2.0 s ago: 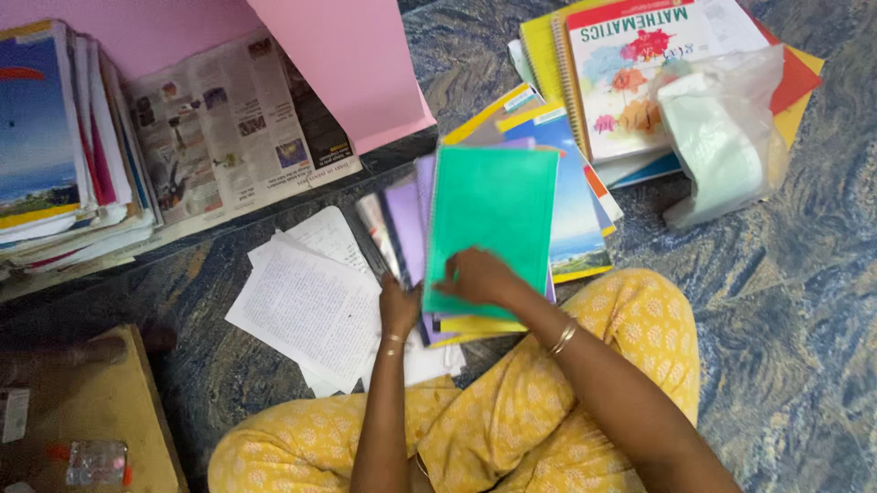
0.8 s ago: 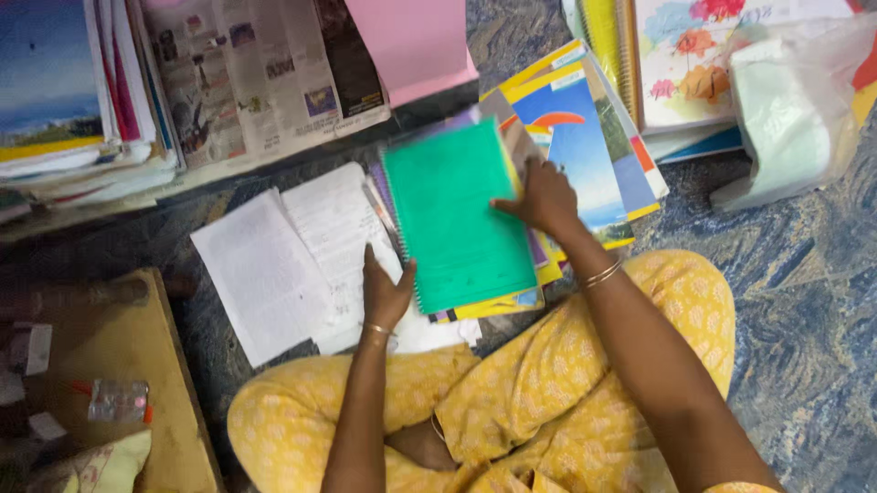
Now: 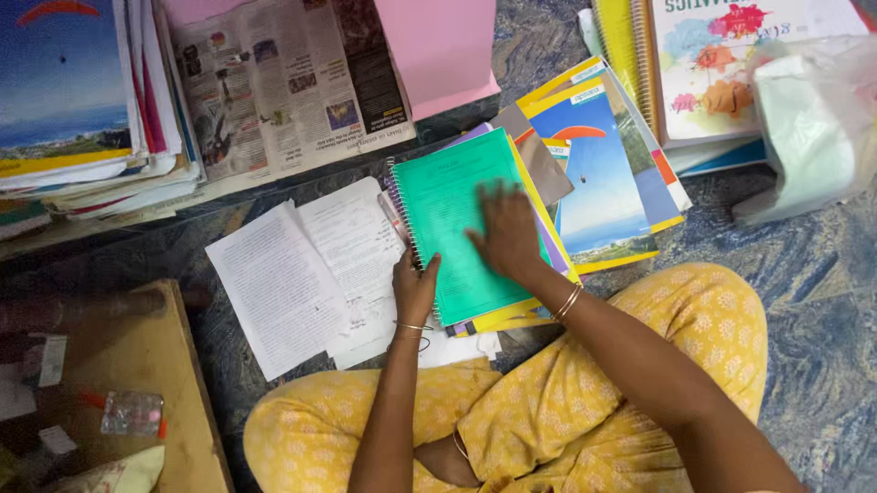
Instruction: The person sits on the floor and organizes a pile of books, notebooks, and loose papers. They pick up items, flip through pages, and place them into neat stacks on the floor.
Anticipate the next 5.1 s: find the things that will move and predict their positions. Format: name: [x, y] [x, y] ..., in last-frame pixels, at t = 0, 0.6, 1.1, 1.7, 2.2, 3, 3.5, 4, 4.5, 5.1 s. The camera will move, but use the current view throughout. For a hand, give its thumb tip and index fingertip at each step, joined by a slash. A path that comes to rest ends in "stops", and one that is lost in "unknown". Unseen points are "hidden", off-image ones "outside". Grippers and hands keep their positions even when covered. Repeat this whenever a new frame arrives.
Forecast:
green spiral notebook bundle: [467, 226] [491, 239] [460, 211] [416, 206] [321, 174] [278, 77] [200, 59] [275, 69] [269, 72] [261, 72]
left hand: [437, 256]/[428, 246] [454, 259]/[438, 241] [439, 260]/[415, 238] [428, 247]/[409, 238] [334, 229]/[294, 217] [246, 95]/[229, 83] [139, 57]/[108, 32] [236, 122]/[214, 104] [274, 121]/[213, 132] [242, 116]/[224, 117]
right hand: [465, 231]/[481, 180] [495, 194]/[513, 177] [487, 204]/[496, 159] [476, 221]/[472, 209] [455, 228]/[453, 214] [464, 236]/[461, 219] stops

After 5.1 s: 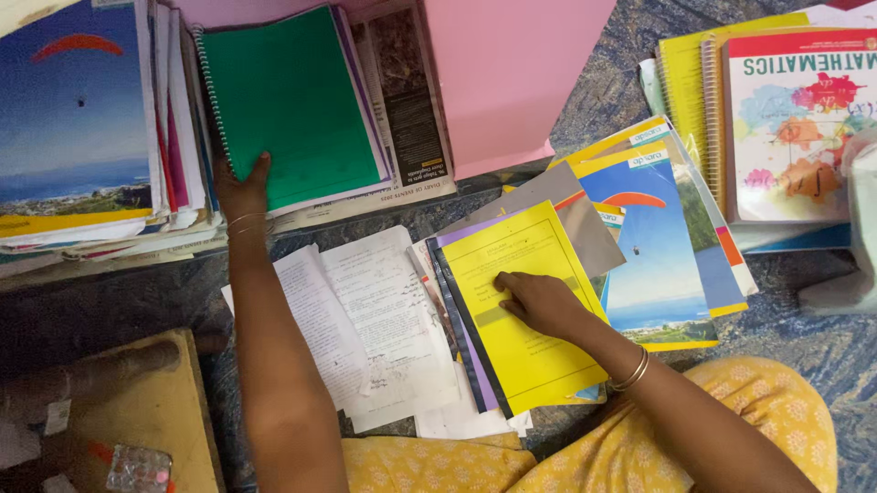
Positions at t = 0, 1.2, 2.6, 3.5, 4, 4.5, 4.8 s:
yellow and purple bound booklets: [519, 308] [519, 308] [447, 274] [431, 246] [312, 143] [297, 121] [271, 117]
left hand: [266, 155]/[247, 153] [380, 251]/[362, 217] [439, 371]/[434, 356] [426, 323]/[425, 317] [339, 326]/[373, 298] [361, 313]/[387, 291] [367, 307]/[396, 290]
right hand: [503, 304]/[501, 287] [529, 264]/[543, 249] [535, 315]/[524, 282] [505, 304]/[505, 271] [365, 185]/[375, 163] [371, 166]/[376, 150] [307, 152]/[310, 126]

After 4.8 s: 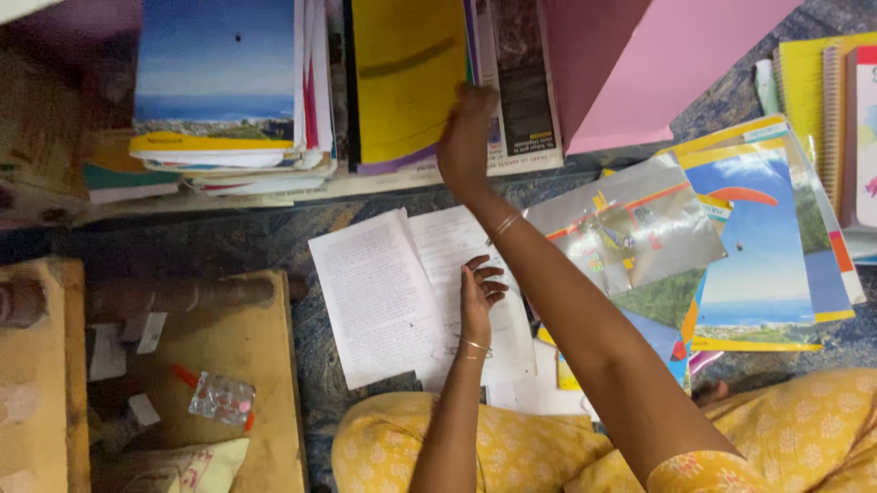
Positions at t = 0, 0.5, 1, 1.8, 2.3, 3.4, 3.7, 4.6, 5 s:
yellow and purple bound booklets: [408, 71] [411, 71] [449, 84] stops
notebook stack with grey bird cover: [619, 236] [619, 236] [605, 234] [620, 241] [617, 256] [611, 278] [628, 240] [595, 273] [562, 331]
left hand: [463, 269]/[488, 259] [467, 269]/[497, 266] [505, 273]/[508, 269] [590, 342]/[559, 302] [593, 304]/[568, 265] [606, 314]/[576, 284] [600, 320]/[575, 287] [583, 297]/[570, 273] [552, 301]/[547, 273]
right hand: [448, 104]/[455, 79] [431, 169]/[409, 134] [565, 293]/[561, 258] [714, 234]/[754, 204] [808, 225]/[780, 231] [657, 265]/[666, 233] [707, 268]/[776, 200] [640, 274]/[651, 232] [635, 328]/[631, 303]

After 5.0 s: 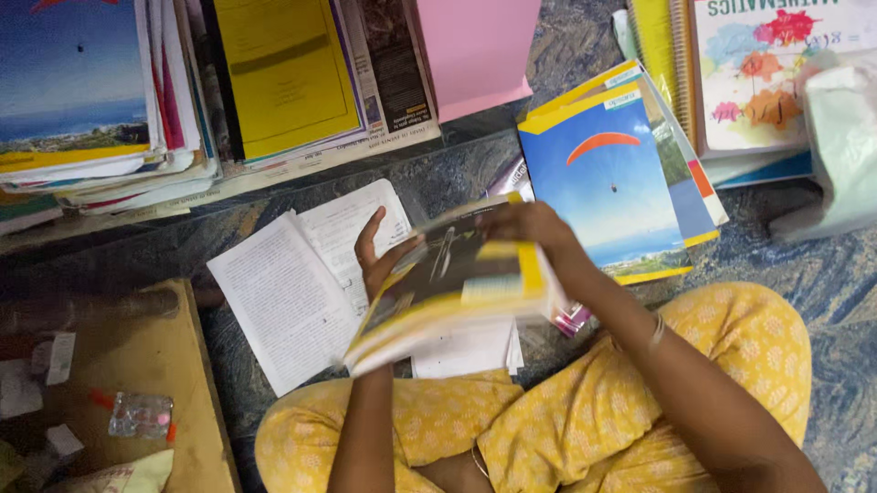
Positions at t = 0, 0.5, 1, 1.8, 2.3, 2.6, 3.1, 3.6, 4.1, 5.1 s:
notebook stack with grey bird cover: [452, 281] [438, 282] [488, 260] [515, 227] [515, 250] [511, 250] [511, 258] [477, 277] [522, 211] [509, 274]
handwritten sheet of paper: [282, 301] [282, 301] [282, 301] [290, 250] [316, 251] [355, 247] [363, 278] [371, 281] [393, 260] [420, 282]
left hand: [424, 254]/[415, 228] [407, 252]/[397, 215] [372, 302]/[339, 273] [326, 270]/[312, 260] [337, 275]/[336, 255] [369, 274]/[364, 255] [340, 264]/[352, 249] [350, 258]/[367, 247] [361, 258]/[376, 240] [379, 246]/[370, 231]
right hand: [494, 263]/[482, 240] [492, 281]/[449, 279] [498, 267]/[448, 266] [503, 265]/[460, 257] [537, 259]/[480, 263] [543, 250]/[486, 253] [523, 280]/[462, 279] [513, 293]/[455, 299] [609, 234]/[551, 204] [572, 280]/[507, 265]

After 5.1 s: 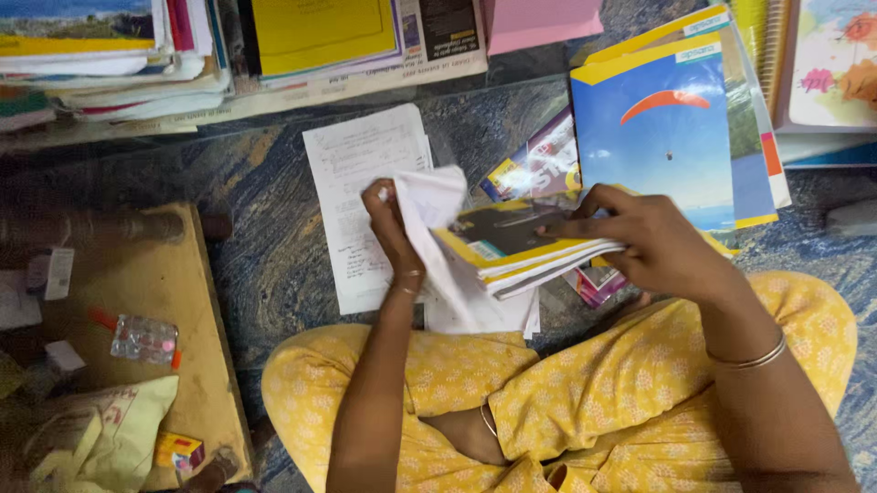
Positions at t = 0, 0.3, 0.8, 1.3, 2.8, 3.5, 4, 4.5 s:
notebook stack with grey bird cover: [548, 240] [575, 185] [527, 194] [511, 232] [365, 62] outside outside outside
handwritten sheet of paper: [441, 240] [447, 254] [392, 199] stops
left hand: [403, 196]/[396, 178] [399, 182]/[393, 174] [420, 204]/[406, 163] [410, 206]/[405, 198] [333, 172]/[312, 155] [356, 170]/[331, 153] [366, 170]/[345, 153] [389, 178]/[384, 166]
right hand: [615, 254]/[549, 229] [642, 218]/[632, 175] [605, 234]/[578, 193] [597, 252]/[539, 219] [404, 41]/[402, 35] outside [325, 85]/[310, 15] [339, 92]/[327, 38]

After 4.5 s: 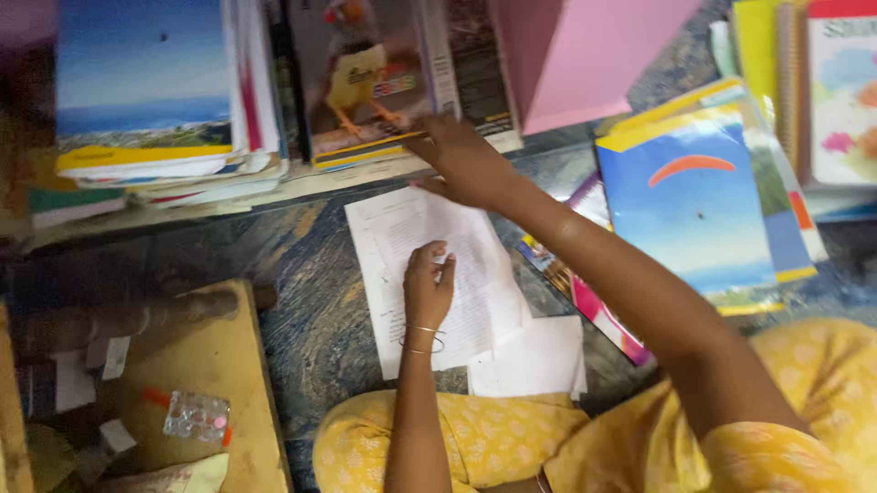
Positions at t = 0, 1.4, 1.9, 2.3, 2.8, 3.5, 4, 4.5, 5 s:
notebook stack with blue paraglider cover: [696, 212] [684, 212] [692, 216] [727, 229] [589, 237] [600, 233] [537, 262] [369, 72] [348, 60]
left hand: [451, 258]/[445, 246] [673, 236]/[637, 229] [666, 229]/[645, 205] [713, 266]/[691, 236] [576, 274]/[495, 250] [556, 269]/[536, 252] [503, 318]/[474, 267] [338, 268]/[376, 238] [366, 248]/[398, 230]
right hand: [412, 188]/[401, 141] [701, 219]/[790, 188] [700, 210]/[745, 225] [729, 236]/[736, 209] [640, 273]/[632, 235] [625, 264]/[621, 236] [575, 288]/[573, 231] [405, 72]/[412, 63] [396, 90]/[415, 53]

